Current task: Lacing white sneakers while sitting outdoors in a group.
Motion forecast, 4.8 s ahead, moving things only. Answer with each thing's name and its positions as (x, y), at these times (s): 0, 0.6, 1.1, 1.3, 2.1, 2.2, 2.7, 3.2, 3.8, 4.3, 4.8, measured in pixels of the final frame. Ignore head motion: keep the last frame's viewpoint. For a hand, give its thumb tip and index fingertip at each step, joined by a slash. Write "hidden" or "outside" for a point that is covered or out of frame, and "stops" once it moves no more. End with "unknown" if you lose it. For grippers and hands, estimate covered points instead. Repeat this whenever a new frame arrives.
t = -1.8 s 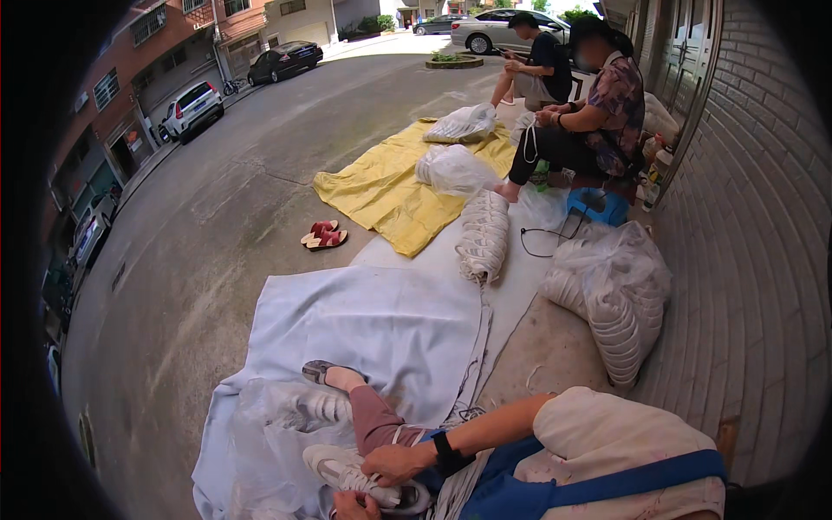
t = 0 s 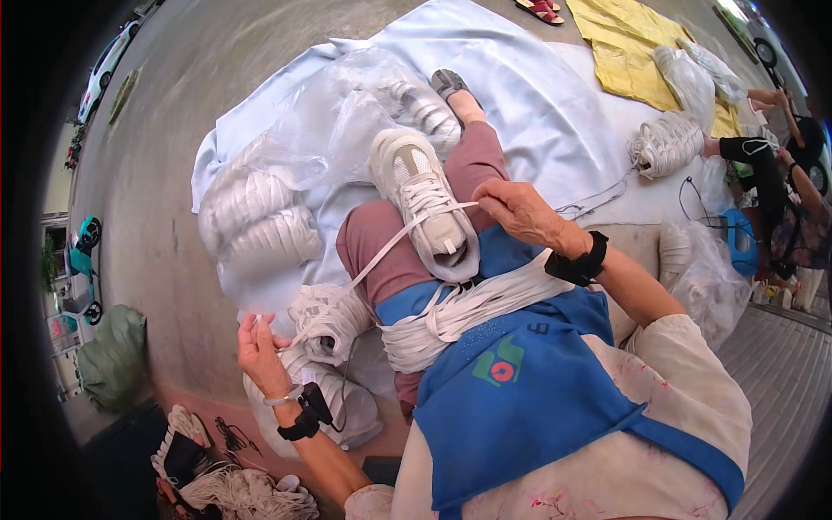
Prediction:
left hand: (257, 327)/(253, 315) (420, 216)/(415, 203) (414, 213)/(408, 212) (409, 212)/(402, 213) (401, 247)/(399, 247) (398, 243)/(397, 239) (397, 232)/(398, 234) (400, 222)/(401, 229) (409, 225)/(404, 228) (428, 249)/(408, 226) (407, 233)/(410, 215)
right hand: (481, 209)/(473, 196) (460, 218)/(439, 201) (464, 225)/(439, 207) (479, 209)/(465, 192) (489, 218)/(485, 216) (489, 215)/(488, 213) (466, 204)/(467, 205) (464, 200)/(466, 203) (456, 203)/(462, 206) (465, 239)/(465, 205) (474, 208)/(463, 194)

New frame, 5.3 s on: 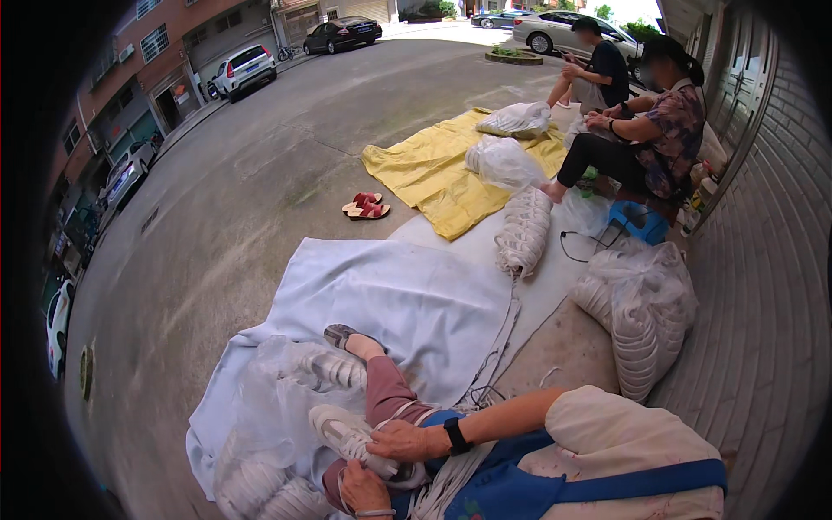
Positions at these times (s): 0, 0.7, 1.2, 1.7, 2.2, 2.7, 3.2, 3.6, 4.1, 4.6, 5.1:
white sneaker: (355, 438) (348, 435) (349, 436) (352, 437) (352, 443) (316, 474) (313, 476) (328, 478) (327, 481) (354, 445) (347, 452)
white shoelace: (359, 447) (354, 445) (359, 446) (361, 444) (359, 449) (325, 481) (326, 484) (356, 487) (333, 505) (353, 487) (364, 504)
left hand: (368, 471)/(362, 465) (366, 465)/(360, 472) (336, 482)/(336, 481) (369, 490)/(369, 475) (341, 518)/(349, 506) outside outside (370, 477)/(397, 464) outside outside outside
right hand: (385, 455)/(378, 449) (371, 469)/(371, 464) (371, 494)/(369, 491) (365, 506)/(369, 503) (361, 504)/(365, 504) (456, 376)/(438, 374) (503, 321)/(503, 307) (365, 461)/(361, 462) (413, 489)/(419, 485) (397, 489)/(367, 465) (415, 507)/(412, 504)

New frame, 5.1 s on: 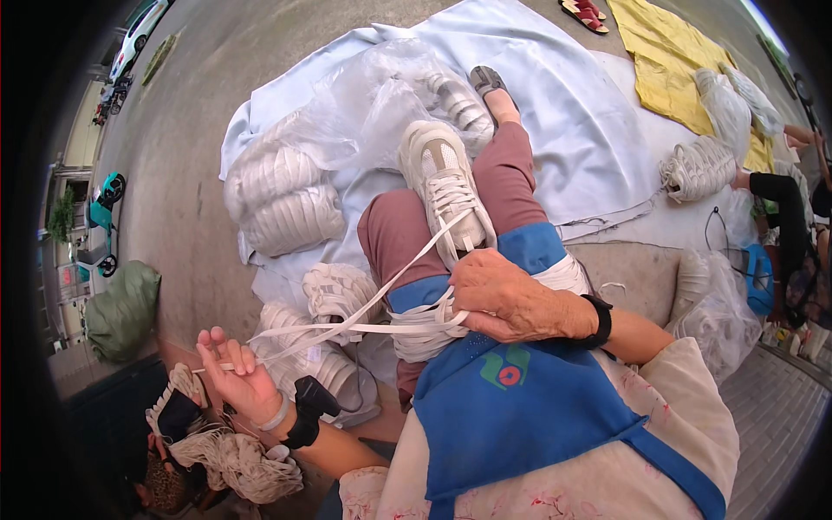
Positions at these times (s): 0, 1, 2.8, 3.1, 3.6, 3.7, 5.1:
white shoelace: (412, 266) (456, 219) (456, 223) (455, 222) (441, 217) stops
left hand: (200, 351)/(206, 338) (427, 216)/(423, 211) (378, 253)/(382, 259) (425, 233)/(421, 235) (403, 233)/(403, 232) (411, 228)/(415, 228) (410, 226)/(409, 220)
right hand: (465, 312)/(465, 307) (513, 207)/(506, 209) (518, 251)/(521, 241) (511, 244)/(511, 239) (492, 240)/(493, 231) (496, 238)/(496, 231) (492, 231)/(488, 226)

